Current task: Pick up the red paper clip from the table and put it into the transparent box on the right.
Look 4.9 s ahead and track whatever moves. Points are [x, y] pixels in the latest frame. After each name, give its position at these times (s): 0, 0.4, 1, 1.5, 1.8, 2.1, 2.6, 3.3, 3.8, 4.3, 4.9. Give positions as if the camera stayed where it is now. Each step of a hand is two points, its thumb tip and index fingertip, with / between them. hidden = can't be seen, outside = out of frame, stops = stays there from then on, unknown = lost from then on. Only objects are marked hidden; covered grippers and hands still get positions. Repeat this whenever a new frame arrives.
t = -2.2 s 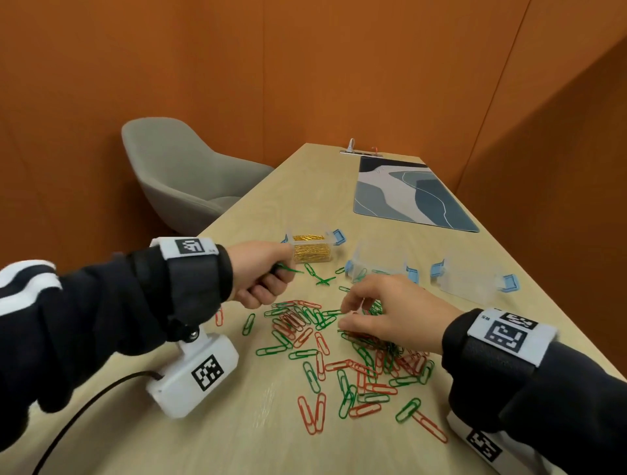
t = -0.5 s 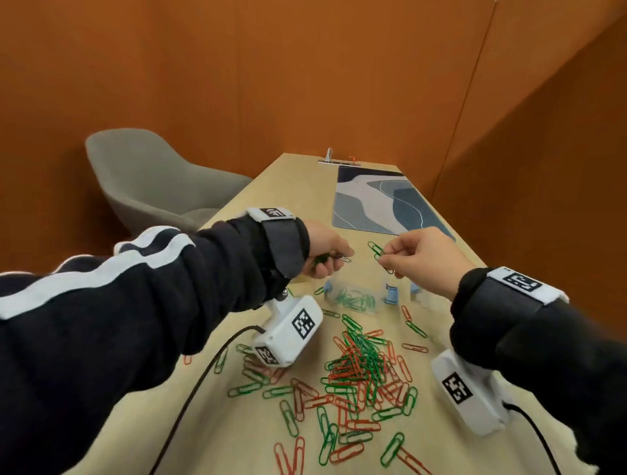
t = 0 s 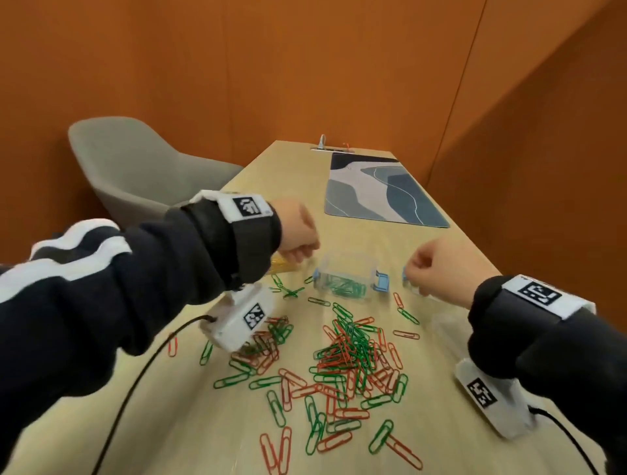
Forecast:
small bunch of green paper clips: hidden hidden hidden hidden hidden [300, 314] [299, 343] [304, 301] hidden hidden hidden
small bunch of green paper clips: hidden hidden hidden hidden [357, 327] [356, 309] [353, 346] [353, 286] hidden hidden hidden
left hand: [319, 237]/[320, 250] [279, 283]/[298, 292] [311, 300]/[321, 294] [317, 360]/[328, 326] [309, 325]/[316, 320] [307, 298]/[310, 290] [299, 346]/[298, 338] [321, 273]/[332, 295] [358, 214]/[367, 230] [315, 307]/[327, 303] [341, 326]/[342, 316]
right hand: [406, 268]/[403, 273] [392, 324]/[383, 325] [357, 312]/[352, 307] [340, 351]/[330, 322] [352, 318]/[342, 317] [354, 297]/[342, 297] [347, 360]/[344, 335] [357, 289]/[352, 295] [382, 255]/[371, 245] [343, 333]/[340, 314] [352, 334]/[355, 327]

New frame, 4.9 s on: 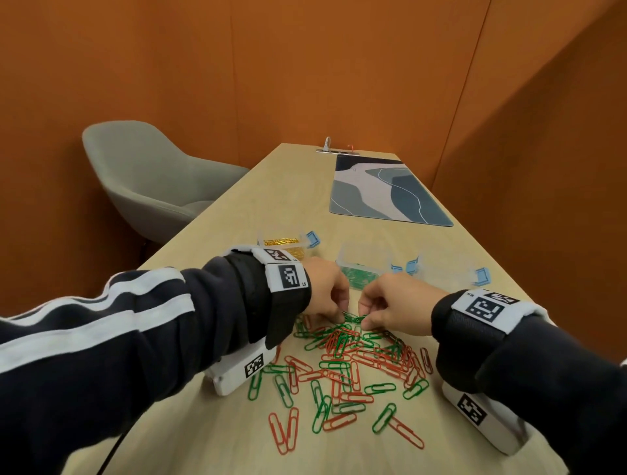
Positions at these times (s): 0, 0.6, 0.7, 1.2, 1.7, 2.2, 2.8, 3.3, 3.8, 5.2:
green paper clip: [357, 319] [368, 255] [366, 247] hidden hidden hidden hidden hidden hidden hidden
bunch of green paper clips: hidden hidden hidden hidden [342, 297] [328, 296] [310, 295] hidden hidden hidden
small bunch of green paper clips: hidden hidden hidden hidden [370, 304] [367, 305] [362, 308] [366, 296] hidden [347, 344]
left hand: [346, 317]/[347, 308] [336, 270]/[337, 263] [351, 244]/[352, 241] [338, 320]/[346, 305] [345, 303]/[347, 295] [347, 316]/[342, 311] [326, 290]/[331, 301] [322, 281]/[315, 284] [333, 339]/[339, 311] [329, 295]/[321, 311]
right hand: [357, 324]/[360, 318] [367, 259]/[368, 256] [366, 247]/[369, 243] [372, 335]/[374, 321] [368, 310]/[366, 304] [353, 340]/[353, 335] [363, 310]/[359, 308] [371, 297]/[369, 295] [366, 306]/[351, 314] [344, 342]/[348, 344]

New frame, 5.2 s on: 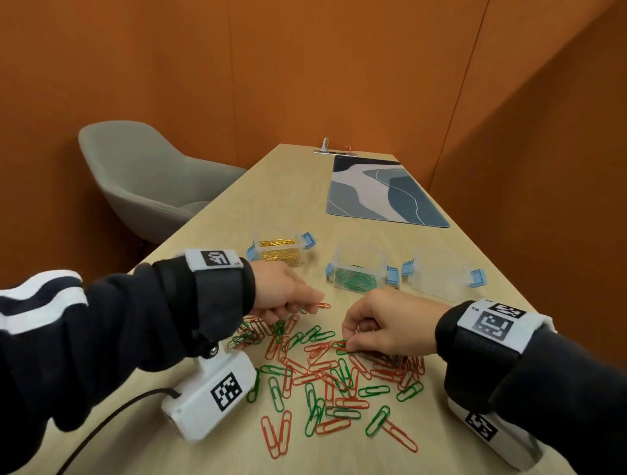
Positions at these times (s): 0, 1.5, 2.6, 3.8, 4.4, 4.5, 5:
bunch of green paper clips: hidden [282, 306] [307, 297] hidden [335, 259] [338, 245] hidden
small bunch of green paper clips: [341, 346] hidden hidden hidden [387, 257] [392, 229] hidden
left hand: [324, 296]/[315, 313] [306, 312]/[306, 310] [339, 290]/[321, 294] [359, 343]/[351, 327] [345, 259]/[337, 258] [353, 241]/[348, 242] [361, 234]/[365, 238]
right hand: [338, 344]/[342, 347] [371, 293]/[373, 293] [353, 298]/[371, 315] [369, 305]/[381, 315] [385, 271]/[364, 276] [387, 238]/[369, 241] [382, 246]/[381, 227]

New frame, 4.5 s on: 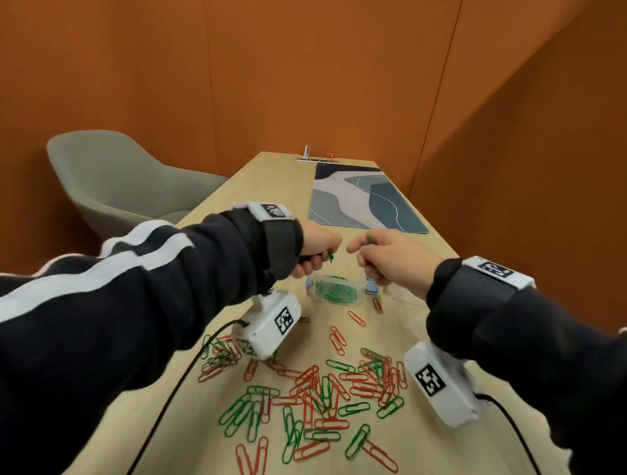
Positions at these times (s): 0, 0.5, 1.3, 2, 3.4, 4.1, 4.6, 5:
left hand: [331, 253]/[326, 254] [339, 246]/[344, 249] [334, 298]/[336, 289] [337, 283]/[342, 284] [343, 361]/[347, 352] [339, 315]/[335, 326] [323, 338]/[325, 339] [388, 399]/[386, 380]
right hand: [365, 248]/[347, 252] [360, 256]/[359, 238] [345, 318]/[341, 264] [343, 318]/[339, 263] [368, 353]/[367, 345] [366, 385]/[359, 362] [369, 350]/[360, 353] [391, 326]/[378, 346]

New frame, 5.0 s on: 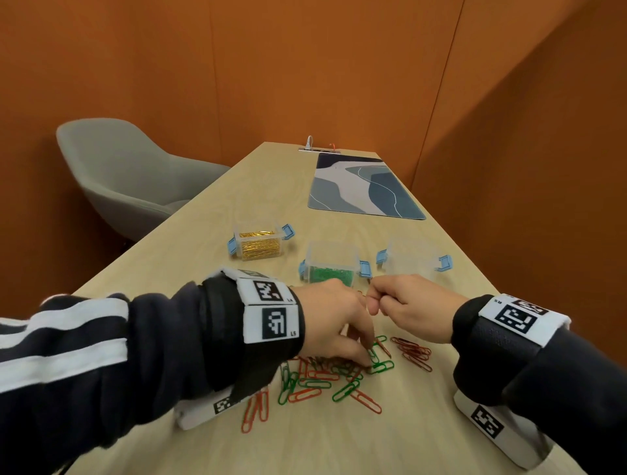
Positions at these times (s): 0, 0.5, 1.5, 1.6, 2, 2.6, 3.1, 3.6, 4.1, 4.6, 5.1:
bunch of green paper clips: hidden hidden [380, 311] hidden hidden hidden hidden [351, 354] [337, 352] [322, 349] [321, 341]
red paper clip: [366, 402] [366, 402] [366, 402] [366, 402] [366, 402] [366, 402] [366, 402] [396, 466] outside stops
left hand: [375, 355]/[375, 342] [345, 340]/[349, 337] [315, 318]/[308, 312] [314, 319]/[309, 314] [312, 281]/[290, 297] [309, 337]/[316, 329] [302, 295]/[278, 313] [229, 317]/[229, 335] [243, 368]/[230, 370] [190, 324]/[210, 324] [197, 362]/[181, 366]
right hand: [382, 295]/[369, 312] [358, 326]/[358, 324] [366, 306]/[367, 324] [362, 319]/[375, 337] [376, 375]/[381, 366] [368, 331]/[352, 345] [340, 339]/[342, 336] [329, 370]/[342, 373] [330, 336]/[334, 359] [294, 376]/[294, 377] [296, 353]/[305, 364]

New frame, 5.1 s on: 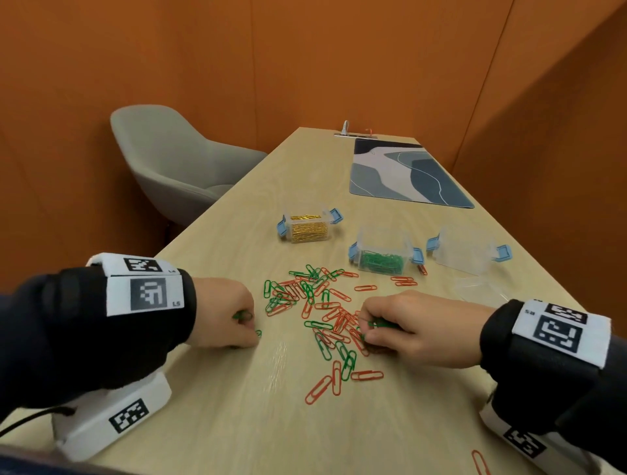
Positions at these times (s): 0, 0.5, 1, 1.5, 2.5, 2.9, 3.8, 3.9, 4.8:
handful of green paper clips: [242, 316] [358, 328] [365, 230] hidden hidden hidden hidden hidden hidden
bunch of green paper clips: [382, 323] [390, 279] hidden hidden hidden hidden hidden hidden hidden
left hand: [259, 335]/[244, 338] [374, 308]/[393, 337] [383, 225]/[383, 234] [360, 270]/[357, 268] [320, 318]/[320, 316] [323, 321]/[322, 314] [308, 299]/[310, 312] [319, 331]/[316, 325] [310, 347]/[310, 341]
right hand: [356, 334]/[367, 344] [367, 287]/[367, 293] [406, 320]/[398, 307] [406, 333]/[404, 332] [368, 319]/[363, 322] [359, 325]/[369, 317] [369, 299]/[377, 309] [359, 304]/[352, 323] [331, 355]/[321, 345]

